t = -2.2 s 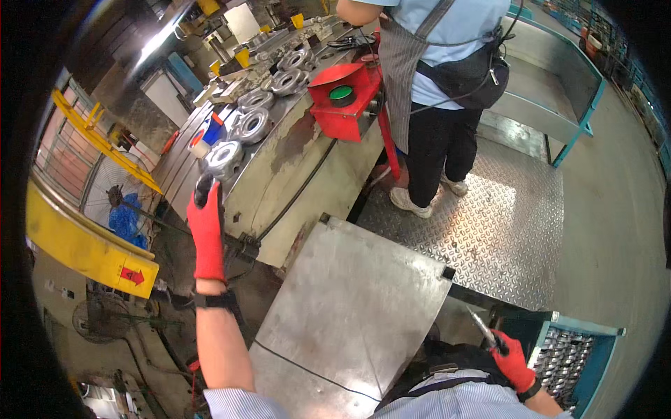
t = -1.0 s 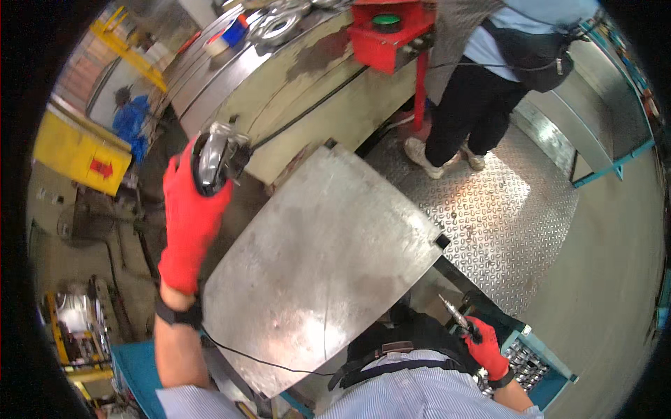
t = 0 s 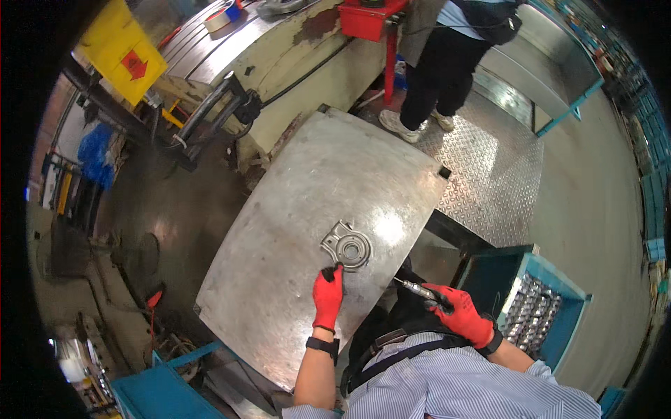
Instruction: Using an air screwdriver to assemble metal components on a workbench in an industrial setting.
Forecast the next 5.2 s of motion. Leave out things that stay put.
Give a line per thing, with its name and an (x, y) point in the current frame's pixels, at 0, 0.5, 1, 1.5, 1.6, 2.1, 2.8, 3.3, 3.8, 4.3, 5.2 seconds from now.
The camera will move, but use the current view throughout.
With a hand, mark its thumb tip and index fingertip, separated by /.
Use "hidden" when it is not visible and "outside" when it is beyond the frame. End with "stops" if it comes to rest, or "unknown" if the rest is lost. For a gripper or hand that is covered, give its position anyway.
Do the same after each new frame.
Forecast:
air screwdriver: (423, 292) (432, 301) (408, 309) (393, 306) (392, 306) (391, 307) (391, 308) (394, 304) (391, 309) (404, 303) (410, 306)
round stamped metal bracket: (348, 247) (344, 248) (343, 297) (350, 294) (350, 294) (351, 294) (352, 294) (352, 295) (352, 294) (305, 283) (279, 274)
round stamped metal bracket: (349, 250) (351, 243) (351, 246) (351, 246) (351, 246) (351, 246) (351, 246) (351, 246) (351, 246) (351, 246) (357, 262)
left hand: (341, 269)/(336, 275) (330, 252)/(328, 258) (336, 306)/(342, 307) (350, 303)/(349, 300) (350, 303)/(349, 299) (351, 302)/(351, 300) (350, 303)/(348, 300) (352, 303)/(351, 299) (353, 302)/(351, 298) (303, 292)/(297, 290) (356, 263)/(351, 259)
right hand: (431, 310)/(426, 285) (436, 317)/(435, 298) (413, 320)/(405, 305) (396, 313)/(393, 300) (395, 312)/(392, 299) (393, 314)/(391, 301) (391, 317)/(392, 301) (396, 312)/(395, 298) (393, 316)/(391, 303) (407, 312)/(406, 298) (409, 316)/(411, 299)

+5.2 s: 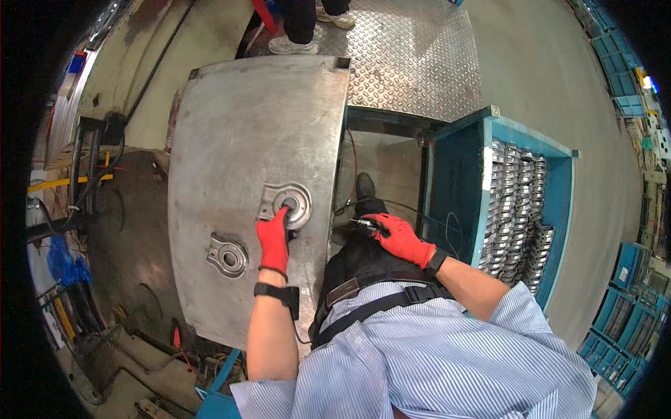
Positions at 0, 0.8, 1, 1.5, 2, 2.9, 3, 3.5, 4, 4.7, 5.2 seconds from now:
air screwdriver: (369, 225) (359, 231) (359, 230) (362, 228) (373, 220) (374, 220) (374, 220) (373, 219) (382, 203) (424, 132) (434, 142)
round stamped metal bracket: (228, 256) (228, 256) (228, 256) (228, 256) (228, 256) (228, 256) (228, 256) (233, 251) (201, 240) hidden hidden
round stamped metal bracket: (286, 205) (312, 227) (313, 225) (314, 224) (292, 244) (228, 253) (227, 253) (231, 247) (200, 239) (193, 242) (193, 242)
left hand: (288, 206)/(283, 204) (312, 232)/(306, 224) (313, 231)/(306, 223) (314, 230)/(307, 222) (288, 254)/(282, 247) (227, 267)/(220, 266) (228, 267)/(221, 264) (229, 256)/(230, 249) (199, 247)/(196, 247) unknown
right hand: (373, 236)/(366, 217) (364, 240)/(357, 224) (364, 241)/(359, 224) (365, 239)/(360, 222) (375, 231)/(369, 215) (375, 229)/(371, 213) (375, 230)/(371, 213) (374, 229)/(371, 214) (382, 213)/(379, 197) (423, 138)/(424, 128) (431, 146)/(433, 140)

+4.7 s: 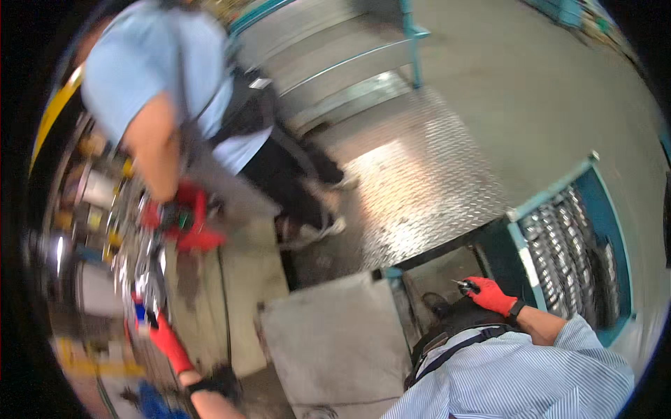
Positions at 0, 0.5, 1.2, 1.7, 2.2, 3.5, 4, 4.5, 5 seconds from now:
air screwdriver: (467, 286) (478, 286) (465, 284) (443, 308) (445, 340) (444, 379) stops
round stamped metal bracket: (150, 288) (201, 324) (296, 366) (354, 369) (372, 360) (407, 391) stops
round stamped metal bracket: (153, 292) (203, 327) (298, 370) (356, 372) (374, 364) (376, 358) stops
left hand: (159, 310)/(155, 310) (173, 272)/(154, 263) (279, 370)/(282, 366) (357, 381)/(355, 373) (366, 371)/(365, 370) (410, 394)/(414, 393) stops
right hand: (468, 293)/(465, 281) (477, 292)/(477, 282) (467, 290)/(462, 283) (448, 313)/(438, 305) (449, 348)/(439, 338) (450, 383)/(440, 375) stops

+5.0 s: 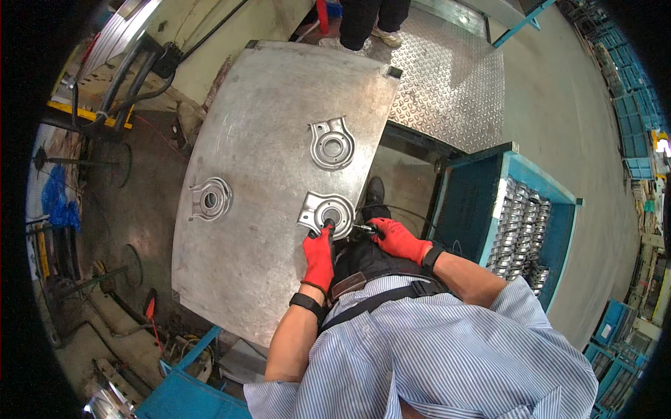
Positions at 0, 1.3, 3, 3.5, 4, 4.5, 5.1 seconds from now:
air screwdriver: (370, 229) (382, 225) (383, 220) (392, 217) (399, 222) (372, 226) (367, 225)
round stamped metal bracket: (328, 215) (288, 229) (207, 205) (204, 194) stops
round stamped metal bracket: (331, 145) (331, 145) (331, 145) (331, 145) (328, 150) (323, 209) (325, 210)
left hand: (329, 225)/(330, 228) (284, 239)/(290, 238) (204, 213)/(217, 214) (273, 180)/(265, 176) (320, 157)/(299, 153) (316, 219)/(316, 218) (324, 222)/(323, 221)
right hand: (373, 238)/(369, 222) (383, 236)/(378, 219) (386, 230)/(383, 213) (391, 226)/(390, 211) (396, 230)/(397, 216) (376, 235)/(373, 217) (371, 234)/(366, 218)

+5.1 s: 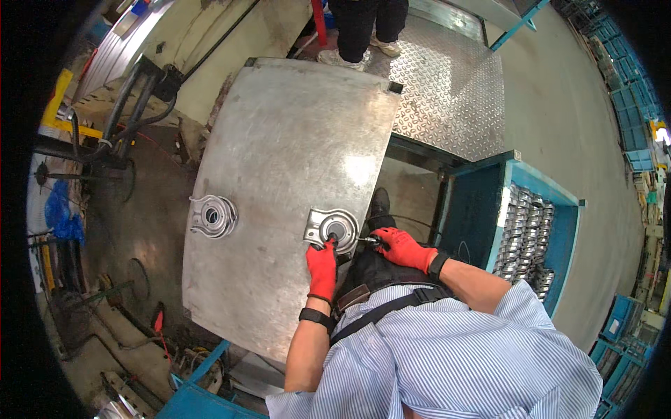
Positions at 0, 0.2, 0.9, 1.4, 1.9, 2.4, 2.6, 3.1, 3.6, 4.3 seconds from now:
air screwdriver: (373, 241) (374, 240) (374, 237) (376, 238) (376, 237) (375, 240) (377, 232) (399, 229) (404, 233) (421, 207)
round stamped metal bracket: (332, 229) (332, 230) (333, 229) (334, 229) (334, 229) (332, 229) (332, 230) (265, 253) (212, 215) (209, 216)
left hand: (332, 240)/(330, 238) (332, 240)/(329, 236) (334, 238)/(330, 234) (333, 238)/(327, 236) (334, 238)/(329, 234) (331, 238)/(328, 235) (331, 240)/(329, 237) (255, 263)/(256, 267) (201, 229)/(211, 240) (162, 153)/(153, 155)
right hand: (378, 250)/(372, 234) (377, 249)/(373, 233) (378, 248)/(374, 232) (379, 246)/(375, 231) (380, 247)/(375, 231) (378, 247)/(372, 233) (380, 242)/(375, 226) (399, 239)/(397, 222) (403, 242)/(402, 227) (417, 214)/(419, 200)

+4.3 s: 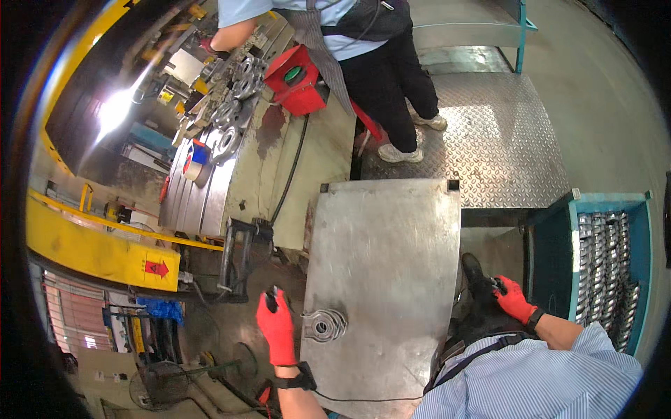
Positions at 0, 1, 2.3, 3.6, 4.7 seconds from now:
air screwdriver: (498, 285) (539, 239) (504, 269) (470, 287) (471, 288)
round stamped metal bracket: (228, 144) (230, 142) (421, 276) (436, 287) (436, 288)
left hand: (278, 292)/(269, 291) (241, 157)/(219, 150) (433, 301)/(440, 296) (437, 291)/(427, 286) (436, 291)/(429, 287)
right hand: (495, 292)/(496, 279) (538, 247)/(540, 237) (502, 279)/(499, 264) (474, 296)/(470, 284) (475, 295)/(472, 282)

